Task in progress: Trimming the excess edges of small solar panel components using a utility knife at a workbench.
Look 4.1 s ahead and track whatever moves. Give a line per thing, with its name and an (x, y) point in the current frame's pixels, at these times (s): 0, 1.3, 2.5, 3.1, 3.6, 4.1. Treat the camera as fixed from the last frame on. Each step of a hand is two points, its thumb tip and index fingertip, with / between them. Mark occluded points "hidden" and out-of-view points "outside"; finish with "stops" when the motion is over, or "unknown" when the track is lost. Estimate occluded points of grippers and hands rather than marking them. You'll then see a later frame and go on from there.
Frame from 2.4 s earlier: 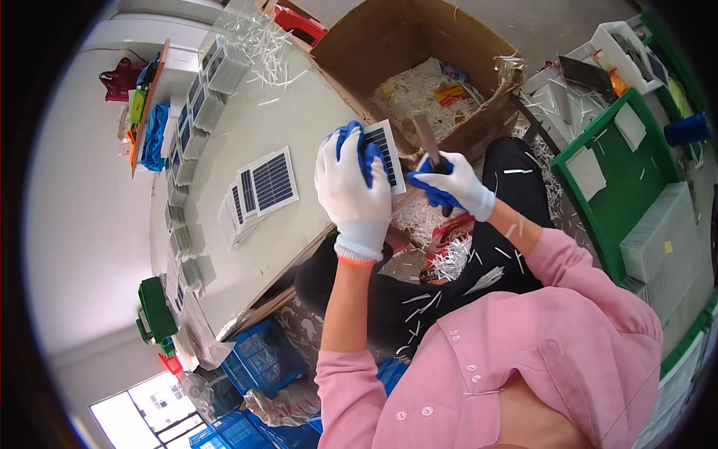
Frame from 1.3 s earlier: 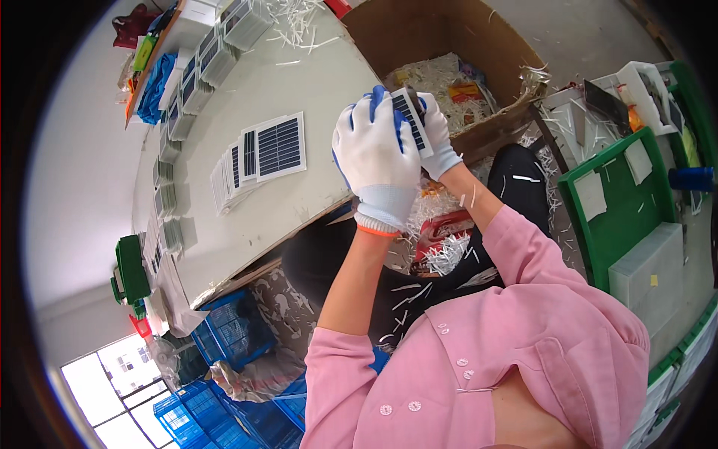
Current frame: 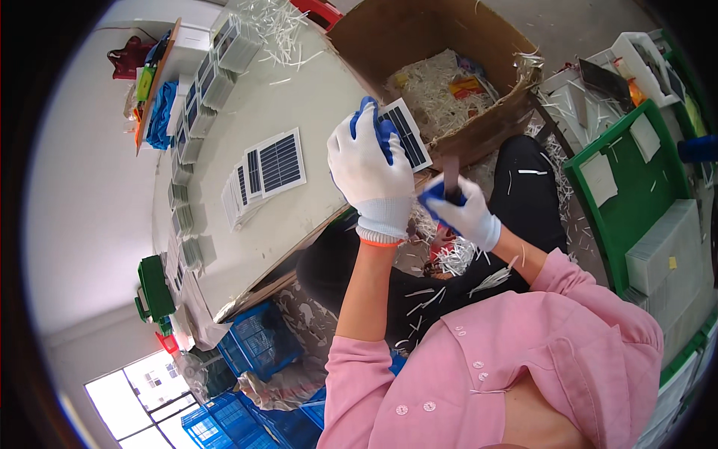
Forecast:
utility knife: (451, 186) (406, 116) (404, 95) (634, 146) (600, 134) (437, 130)
small solar panel: (402, 139) (398, 130) (399, 133) (605, 157) (598, 178) (598, 178)
small solar panel: (279, 163) (279, 163) (279, 163) (329, 168) (372, 159) (404, 139)
left hand: (389, 137)/(374, 109) (390, 140)/(376, 111) (389, 140)/(376, 105) (325, 175)/(327, 147) (368, 152)/(362, 123) (381, 131)/(387, 105)
right hand: (428, 203)/(427, 188) (381, 137)/(389, 118) (392, 118)/(397, 95) (621, 160)/(626, 162) (579, 143)/(585, 137) (414, 147)/(418, 146)

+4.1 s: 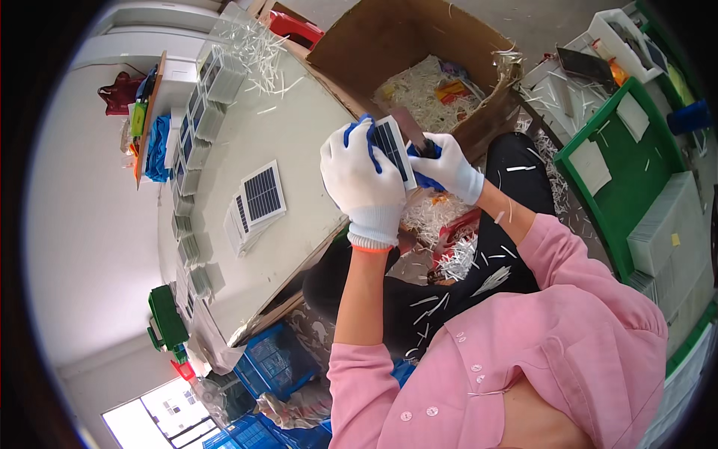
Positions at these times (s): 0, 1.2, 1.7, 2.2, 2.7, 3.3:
utility knife: (422, 141) (413, 146) (394, 127) (414, 147) (396, 132) (418, 170)
left hand: (366, 150)/(369, 124) (375, 159)/(360, 132) (380, 156)/(363, 129) (372, 160)/(361, 133) (376, 157)/(359, 132) (369, 161)/(359, 134)
right hand: (402, 161)/(406, 159) (400, 177)/(402, 174) (375, 151)/(385, 132) (398, 175)/(403, 174) (376, 153)/(382, 134) (407, 198)/(412, 194)

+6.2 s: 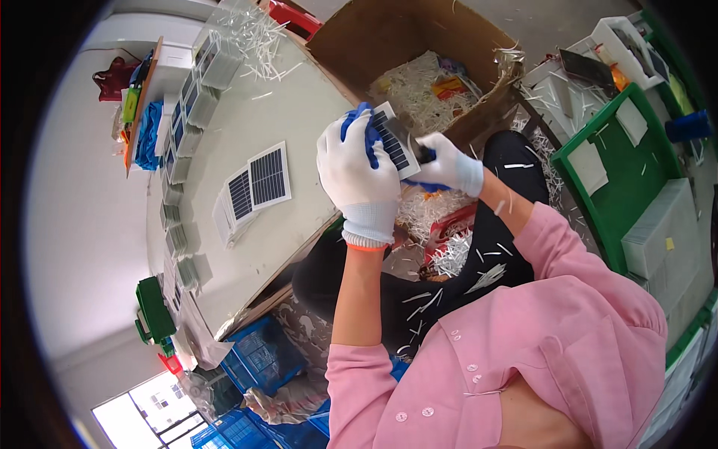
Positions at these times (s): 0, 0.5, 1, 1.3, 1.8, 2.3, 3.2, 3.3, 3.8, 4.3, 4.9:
utility knife: (417, 149) (392, 112) (400, 123) (387, 103) (428, 168) (425, 166) (421, 162) (398, 131) (420, 137) (417, 153) (433, 156)
small solar panel: (392, 144) (387, 131) (394, 142) (385, 149) (394, 149) (387, 145) (385, 143) (377, 145) (389, 143) (389, 136) (390, 151)
left hand: (376, 142)/(367, 114) (379, 139)/(363, 113) (377, 145)/(367, 118) (375, 148)/(368, 120) (371, 143)/(365, 119) (379, 143)/(364, 115) (371, 145)/(358, 118) (373, 145)/(362, 118) (375, 149)/(365, 118) (374, 146)/(362, 117) (349, 143)/(334, 116)
right hand: (406, 178)/(403, 172) (369, 137)/(379, 115) (385, 139)/(390, 122) (377, 127)/(377, 121) (408, 196)/(408, 192) (365, 132)/(374, 113) (397, 166)/(401, 141) (374, 147)/(380, 126) (401, 168)/(398, 162) (390, 162)/(395, 134) (432, 144)/(416, 121)

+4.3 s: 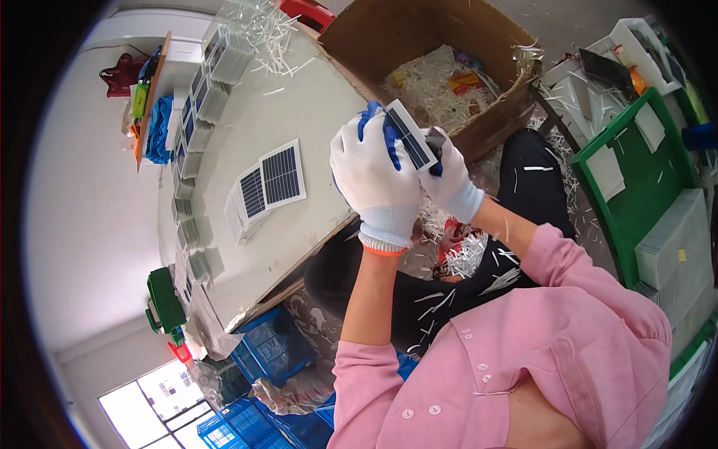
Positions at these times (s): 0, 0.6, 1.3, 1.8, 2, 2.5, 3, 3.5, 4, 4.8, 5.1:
utility knife: (434, 152) (451, 158) (620, 135) (435, 193) (457, 164) (406, 124) (441, 152) (440, 164) (426, 137) (432, 141) (435, 143)
small solar panel: (407, 138) (408, 149) (608, 174) stops
small solar panel: (282, 175) (282, 175) (359, 148) (416, 138) (408, 137) (394, 144) (407, 147) (405, 140) (391, 155) (411, 145) (399, 149)
left hand: (390, 145)/(378, 115) (365, 142)/(349, 113) (354, 150)/(342, 124) (395, 141)/(391, 113) (393, 140)/(383, 111) (389, 144)/(379, 117) (381, 147)/(373, 117) (388, 140)/(372, 113) (374, 149)/(357, 119) (402, 146)/(386, 116) (382, 148)/(367, 120)
right hand: (407, 161)/(412, 132) (451, 144)/(435, 121) (610, 149)/(617, 141) (430, 210)/(435, 203) (433, 189)/(433, 171) (391, 129)/(399, 112) (419, 174)/(423, 171) (415, 167)/(424, 143) (402, 141)/(399, 142) (377, 112)/(374, 111) (416, 171)/(418, 167)

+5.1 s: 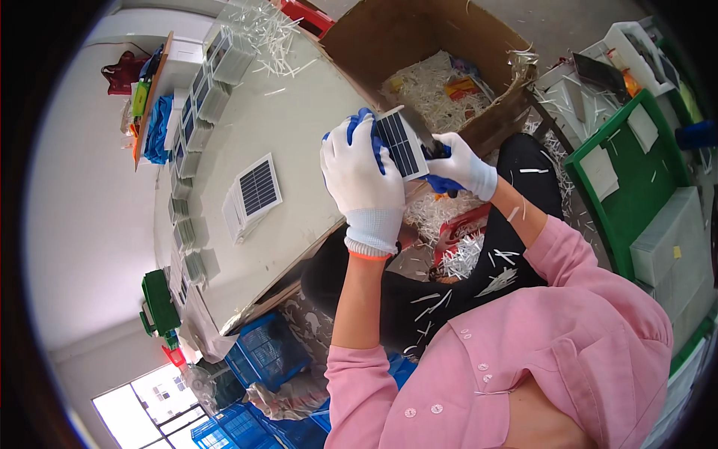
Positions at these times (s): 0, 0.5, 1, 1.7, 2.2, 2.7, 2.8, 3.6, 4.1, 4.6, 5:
utility knife: (432, 145) (432, 166) (435, 119) (626, 147) (567, 129) (428, 123) (429, 131) (432, 139) (447, 225) (442, 175) (436, 134)
small solar panel: (398, 146) (398, 140) (400, 142) (610, 168) (607, 170) stops
small solar panel: (258, 187) (258, 187) (258, 187) (326, 159) (305, 148) (403, 136) (407, 135) (395, 150) (411, 148) (428, 140) (416, 147)
left hand: (381, 148)/(367, 121) (384, 144)/(367, 118) (386, 145)/(373, 114) (327, 158)/(320, 128) (314, 161)/(301, 137) (382, 138)/(373, 109) (384, 138)/(376, 109) (379, 143)/(358, 117) (391, 149)/(391, 119) (413, 144)/(403, 112) (398, 146)/(390, 114)
right hand: (413, 172)/(416, 168) (404, 166)/(414, 141) (411, 137)/(410, 101) (624, 164)/(626, 165) (561, 139)/(565, 118) (416, 149)/(417, 148) (411, 151)/(409, 149) (400, 146)/(394, 135) (435, 242)/(436, 231) (391, 115)/(383, 120) (421, 159)/(418, 153)

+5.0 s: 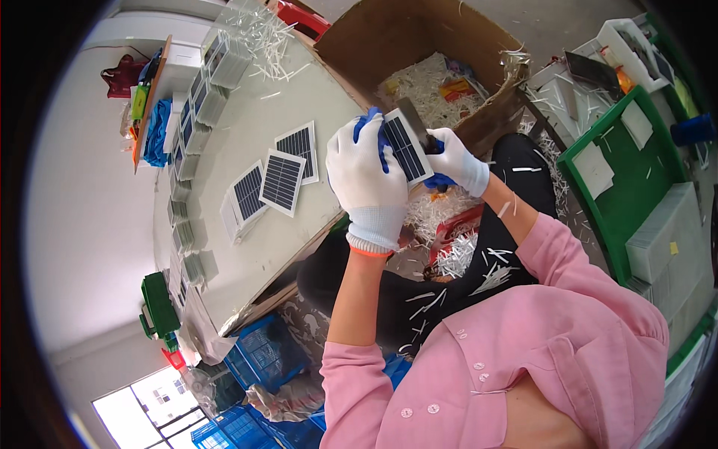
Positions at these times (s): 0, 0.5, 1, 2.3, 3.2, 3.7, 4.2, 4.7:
utility knife: (424, 136) (425, 158) (422, 155) (489, 131) (497, 134) (424, 225) (433, 236) (442, 247)
small solar panel: (403, 148) (402, 148) (389, 158) (590, 169) stops
small solar panel: (282, 182) (282, 182) (282, 182) (289, 177) (379, 144) (393, 141) (388, 139) (398, 145)
left hand: (386, 148)/(377, 118) (383, 148)/(371, 116) (373, 159)/(358, 133) (316, 165)/(274, 146) (364, 149)/(356, 120) (380, 146)/(374, 118) (377, 148)/(369, 120) (383, 148)/(378, 119)
right hand: (410, 160)/(407, 154) (395, 160)/(405, 141) (409, 178)/(404, 172) (488, 136)/(481, 116) (479, 159)/(480, 149) (418, 236)/(421, 228) (369, 137)/(375, 122) (451, 242)/(455, 230)

